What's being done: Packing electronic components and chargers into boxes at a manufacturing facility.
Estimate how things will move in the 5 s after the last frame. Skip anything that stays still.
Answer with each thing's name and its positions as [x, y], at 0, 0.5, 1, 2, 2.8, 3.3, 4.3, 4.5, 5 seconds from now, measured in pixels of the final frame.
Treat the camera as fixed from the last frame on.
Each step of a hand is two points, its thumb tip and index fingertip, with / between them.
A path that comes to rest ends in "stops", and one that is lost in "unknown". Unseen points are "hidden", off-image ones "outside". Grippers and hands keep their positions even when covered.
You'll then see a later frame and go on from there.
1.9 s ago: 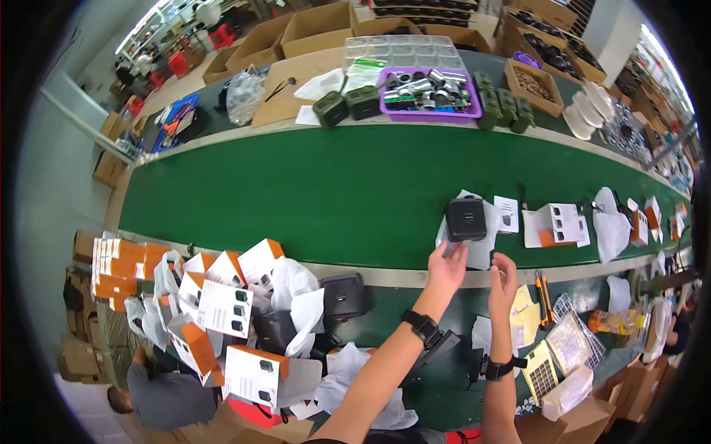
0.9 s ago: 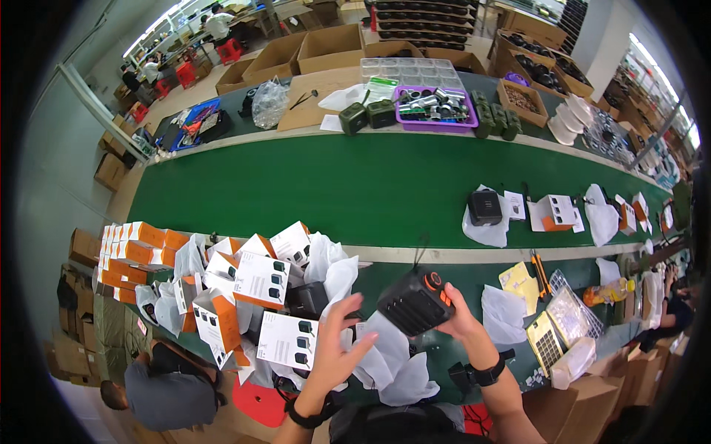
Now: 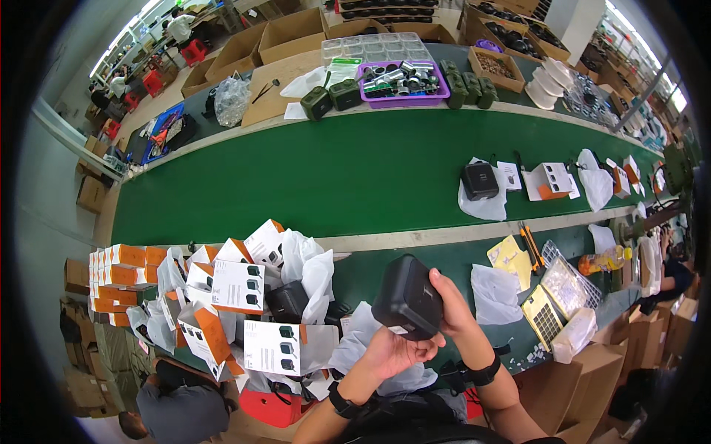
black portable speaker: [408, 297] [414, 289] [499, 302] [432, 180] [466, 177] stops
white foam bag: [495, 295] [495, 295] [479, 288] [423, 185] [470, 185] stops
white foam bag: [358, 336] [358, 336] [358, 336] [358, 336] [367, 345] [359, 354] [391, 342] [394, 313] [435, 245]
left hand: [404, 311]/[437, 322] [405, 308]/[437, 327] [403, 307]/[421, 311] [324, 345]/[329, 337] [365, 379]/[366, 352] [351, 382]/[352, 369] [368, 336]/[368, 317] [369, 321]/[353, 292] [314, 307]/[302, 287]
right hand: [433, 267]/[412, 281] [437, 256]/[412, 274] [500, 301]/[518, 262] [442, 173]/[462, 154] [406, 369]/[412, 333] [370, 339]/[382, 311] [423, 305]/[416, 311] [431, 306]/[429, 293] [493, 245]/[475, 235]

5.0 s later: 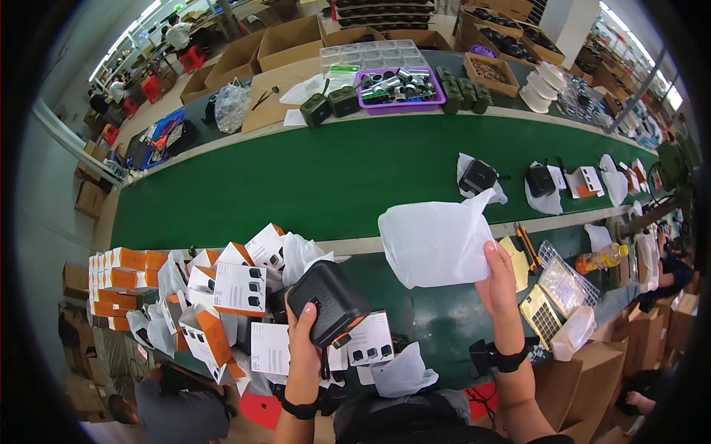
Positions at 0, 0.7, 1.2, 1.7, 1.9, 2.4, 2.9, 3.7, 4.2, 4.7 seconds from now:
black portable speaker: [328, 303] [372, 269] [397, 299] [403, 295] [409, 304] [401, 313] [403, 312] [457, 186] [505, 173] [505, 173]
white foam bag: [435, 242] [460, 163] stops
left hand: [317, 306]/[305, 287] [361, 285]/[341, 267] [357, 283]/[402, 303] [374, 301]/[396, 296] [367, 299]/[411, 312] [388, 314]/[417, 317] [354, 313]/[388, 310] [371, 303]/[394, 318] [378, 325]/[394, 333] [312, 357]/[312, 354]
right hand: [491, 244]/[474, 236] [446, 199]/[452, 196] [411, 308]/[399, 270] [447, 284]/[421, 280] [446, 291]/[416, 259] [421, 280]/[410, 275] [418, 279]/[415, 280] [471, 188]/[464, 196] [482, 186]/[499, 177] [393, 368]/[393, 325]

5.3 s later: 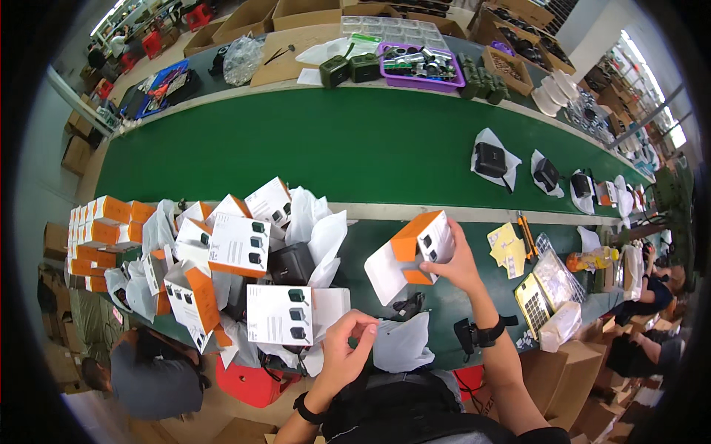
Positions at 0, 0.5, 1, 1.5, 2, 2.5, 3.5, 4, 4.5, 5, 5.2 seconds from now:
white and orange product box: [422, 246] [480, 164] [457, 126] [537, 108] [469, 77] [476, 120] [557, 140] stops
coiled black charging cable: [409, 305] [409, 305] [409, 305] [409, 305] [409, 305] [409, 305] [436, 275] [436, 223] [452, 177] stops
white foam bag: [402, 344] [402, 344] [402, 344] [402, 344] [402, 344] [402, 344] [406, 345] [414, 342] [416, 308] [444, 281] [444, 274]
left hand: [377, 327]/[377, 323] [409, 287]/[400, 257] [415, 207]/[400, 178] [378, 234]/[390, 211] [403, 121]/[403, 112] [413, 164]/[408, 154] [393, 364]/[381, 327] [402, 367]/[392, 325] [410, 329]/[387, 294] [392, 275]/[397, 267] [399, 270]/[402, 265]
right hand: [421, 268]/[447, 219] [465, 214]/[515, 164] [452, 195]/[474, 130] [444, 209]/[438, 154] [471, 122]/[471, 98] [462, 160]/[466, 155] [437, 277]/[441, 276] [438, 230]/[442, 223] [445, 275]/[443, 268] [448, 305]/[458, 287] [445, 283]/[441, 273]

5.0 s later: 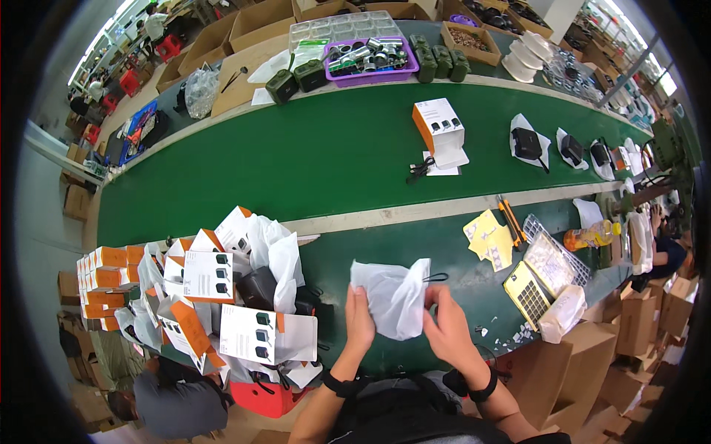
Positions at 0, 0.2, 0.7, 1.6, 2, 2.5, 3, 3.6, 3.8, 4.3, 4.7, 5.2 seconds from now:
white foam bag: [391, 297] [390, 290] [345, 235] [440, 169] stops
black portable speaker: hidden [431, 286] [453, 252] [435, 253] [452, 278] [423, 280] [428, 283] [427, 283] [426, 279] [419, 260] [436, 215] [488, 151]
left hand: [358, 286]/[367, 276] [358, 283]/[365, 276] [286, 247]/[295, 242] [426, 277]/[416, 250] [432, 324]/[411, 271] [383, 277]/[399, 270] [401, 288]/[400, 269] [394, 284]/[406, 271] [377, 271]/[427, 277] [374, 271]/[417, 277] [363, 275]/[389, 276] [343, 345]/[332, 334]
right hand: [416, 315]/[426, 293] [417, 289]/[416, 276] [469, 252]/[459, 241] [468, 251]/[442, 241] [471, 267]/[441, 261] [456, 275]/[443, 253] [456, 272]/[436, 257] [456, 268]/[437, 260] [459, 270]/[437, 259] [429, 277]/[432, 248] [455, 205]/[452, 204] [470, 186]/[483, 177]

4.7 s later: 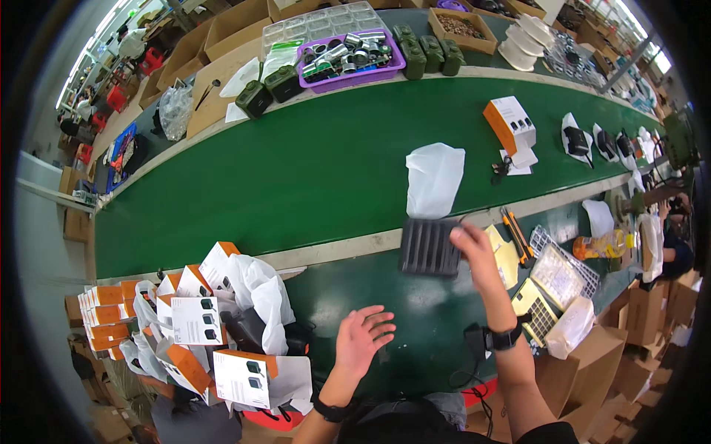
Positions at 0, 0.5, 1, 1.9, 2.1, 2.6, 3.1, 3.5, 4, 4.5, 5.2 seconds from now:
black portable speaker: [431, 246] [492, 168] stops
white and orange product box: [243, 379] [243, 379] [265, 379] [296, 353] [328, 341] [317, 240] [332, 151] [346, 168] stops
small white instruction leaflet: hidden hidden hidden hidden hidden hidden [411, 187] [424, 202] stops
black portable speaker: [244, 330] [244, 330] [244, 330] [244, 330] [244, 330] [244, 330] [244, 330] [244, 330] [244, 330] [262, 332] [262, 353]
white foam bag: [271, 311] [271, 311] [271, 311] [271, 311] [271, 311] [271, 311] [271, 311] [271, 311] [271, 311] [271, 311] [328, 313]
left hand: [353, 311]/[382, 308] [331, 396]/[319, 384] [289, 399]/[235, 376] [319, 381]/[261, 361] [353, 379]/[321, 368] [358, 269]/[308, 244] [366, 188]/[320, 151] [342, 208]/[314, 189] [271, 368]/[264, 365] [293, 371]/[245, 352] [255, 363]/[261, 346]
right hand: [454, 230]/[452, 223] [472, 197]/[486, 185] [334, 372]/[333, 354] [330, 342]/[335, 312] [358, 320]/[349, 304] [392, 250]/[390, 247] [405, 194]/[404, 191] [433, 222]/[432, 217] [261, 336]/[257, 318] [264, 338]/[272, 302] [348, 294]/[354, 288]

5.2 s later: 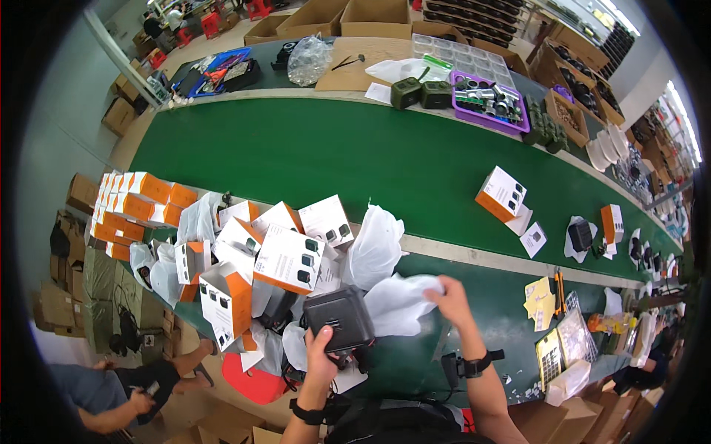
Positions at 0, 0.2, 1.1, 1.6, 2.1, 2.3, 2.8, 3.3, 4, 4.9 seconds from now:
black portable speaker: [339, 320] [329, 312] [470, 296] [478, 329] [510, 317] [510, 310] [508, 299] [511, 254] [506, 221] [506, 221]
white foam bag: [400, 303] [440, 232] [513, 214] stops
black portable speaker: hidden hidden [329, 344] [329, 344] [329, 344] [329, 344] [329, 344] [329, 344] [330, 345] [386, 333]
left hand: [325, 328]/[329, 313] [311, 318]/[325, 306] [431, 309]/[428, 285] [406, 318]/[438, 311] [459, 356]/[444, 337] [466, 354]/[456, 339] [465, 350]/[460, 338] [451, 339]/[443, 329] [342, 368]/[310, 328] [311, 352]/[292, 329]
right hand: [426, 292]/[430, 289] [471, 236]/[474, 233] [490, 294]/[479, 265] [489, 312]/[454, 297] [487, 289]/[464, 295] [479, 293]/[477, 289] [479, 291]/[475, 280] [509, 251]/[494, 243] [433, 289]/[435, 271] [392, 331]/[393, 314]

